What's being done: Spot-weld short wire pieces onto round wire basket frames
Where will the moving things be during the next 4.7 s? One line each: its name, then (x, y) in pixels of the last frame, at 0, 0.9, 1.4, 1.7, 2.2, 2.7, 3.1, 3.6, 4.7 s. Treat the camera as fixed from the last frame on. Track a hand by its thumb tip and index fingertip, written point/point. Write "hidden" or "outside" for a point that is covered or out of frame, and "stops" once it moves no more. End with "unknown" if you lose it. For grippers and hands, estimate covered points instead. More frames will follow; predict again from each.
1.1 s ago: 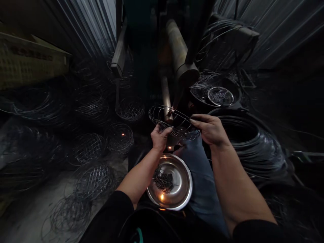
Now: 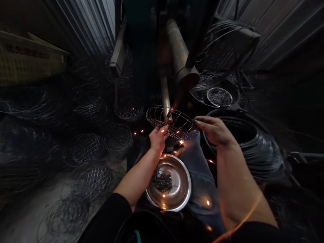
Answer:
left hand: (167, 126)/(165, 126) (164, 124)/(163, 126) (163, 124)/(163, 125) (164, 124)/(165, 127) (163, 124)/(165, 127) (173, 138)/(166, 127) (174, 134)/(165, 122) (171, 133)/(165, 121) (173, 132)/(161, 121)
right hand: (193, 123)/(193, 120) (183, 114)/(185, 111) (183, 113)/(184, 110) (184, 113)/(185, 111) (183, 114)/(186, 112) (200, 127)/(199, 123) (191, 127)/(193, 123) (188, 120)/(189, 118) (181, 117)/(183, 114)

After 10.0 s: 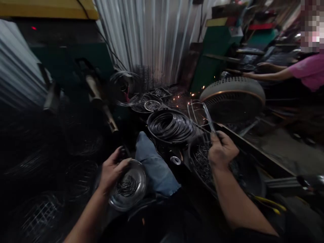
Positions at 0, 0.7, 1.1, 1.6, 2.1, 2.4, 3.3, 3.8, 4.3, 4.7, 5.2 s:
round wire basket frame: (201, 120) (121, 131) (115, 137) (108, 137) (110, 140) (104, 136) (104, 131) (103, 132) (103, 132) (109, 130) (105, 131)
left hand: (130, 157)/(123, 146) (117, 146)/(103, 130) (106, 149)/(95, 137) (98, 147)/(89, 138) (93, 144)/(89, 139) (88, 144)/(84, 141) (90, 139)/(87, 139) unknown
right hand: (212, 134)/(212, 131) (136, 139)/(136, 125) (125, 132)/(128, 122) (113, 135)/(116, 123) (117, 128)/(121, 124) (120, 129)/(123, 126) unknown

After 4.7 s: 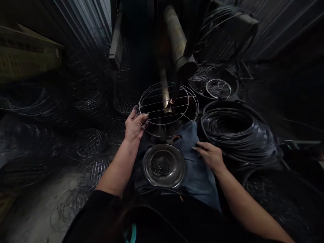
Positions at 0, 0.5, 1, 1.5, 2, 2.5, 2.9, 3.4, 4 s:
round wire basket frame: (167, 108) (163, 107) (159, 103) (160, 96) (161, 95) (162, 92) stops
short wire piece: hidden (175, 125) (171, 118) (169, 112) stops
left hand: (148, 115)/(138, 106) (146, 112)/(135, 103) (143, 110)/(132, 99) (143, 100)/(134, 90) (142, 99)/(133, 88) (143, 96)/(136, 85) (143, 95)/(136, 86) (143, 96)/(137, 88) (144, 91)/(138, 82)
right hand: (194, 147)/(193, 145) (176, 124)/(176, 122) (173, 119)/(171, 119) (170, 112)/(170, 111) (172, 113)/(173, 113) (173, 112)/(174, 112) (173, 109)/(174, 110) (174, 111)/(172, 111) (173, 111)/(171, 111)

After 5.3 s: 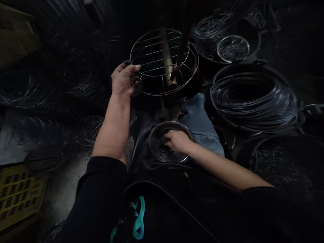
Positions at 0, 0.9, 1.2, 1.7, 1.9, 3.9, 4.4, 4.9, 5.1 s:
round wire basket frame: (164, 62) (157, 65) (157, 58) (162, 53) (163, 53) (166, 59) (159, 66) (157, 66) (156, 69)
short wire piece: hidden (170, 83) (170, 79) (175, 74) (175, 74) hidden hidden hidden hidden
short wire piece: hidden hidden hidden hidden hidden hidden hidden (174, 135) (174, 99)
left hand: (137, 60)/(129, 61) (135, 70)/(126, 68) (137, 69)/(125, 65) (142, 64)/(131, 62) (142, 63)/(131, 61) (136, 50)/(131, 56) (137, 67)/(129, 64) (134, 64)/(125, 65) (133, 69)/(122, 69)
right hand: (168, 141)/(164, 138) (171, 81)/(170, 79) (172, 78)/(170, 78) (178, 74)/(175, 75) (178, 72)/(175, 73) (188, 90)/(186, 80) (170, 148)/(165, 149) (175, 138)/(175, 135) (177, 104)/(176, 100)

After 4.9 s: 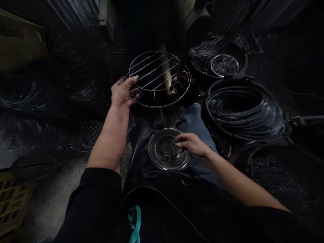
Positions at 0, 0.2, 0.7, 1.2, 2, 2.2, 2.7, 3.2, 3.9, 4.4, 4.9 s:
round wire basket frame: (159, 79) (158, 81) (160, 77) (163, 75) (165, 71) stops
short wire piece: (174, 142) (175, 109) (171, 95) (173, 92) (175, 86) (176, 88) hidden hidden hidden hidden hidden
left hand: (139, 76)/(130, 77) (138, 81)/(128, 80) (141, 81)/(131, 81) (143, 79)/(134, 74) (145, 74)/(136, 75) (144, 74)/(136, 76) (142, 71)/(139, 75) (139, 71)/(135, 76) (135, 71)/(136, 77) (140, 66)/(138, 75) (142, 68)/(139, 75)
right hand: (175, 145)/(175, 143) (177, 113)/(176, 110) (172, 96)/(169, 96) (176, 94)/(174, 93) (178, 88)/(175, 88) (178, 88)/(175, 89) (169, 127)/(168, 127) (168, 155)/(168, 155) (195, 133)/(192, 131) (201, 132)/(202, 132) (199, 131)/(203, 131)

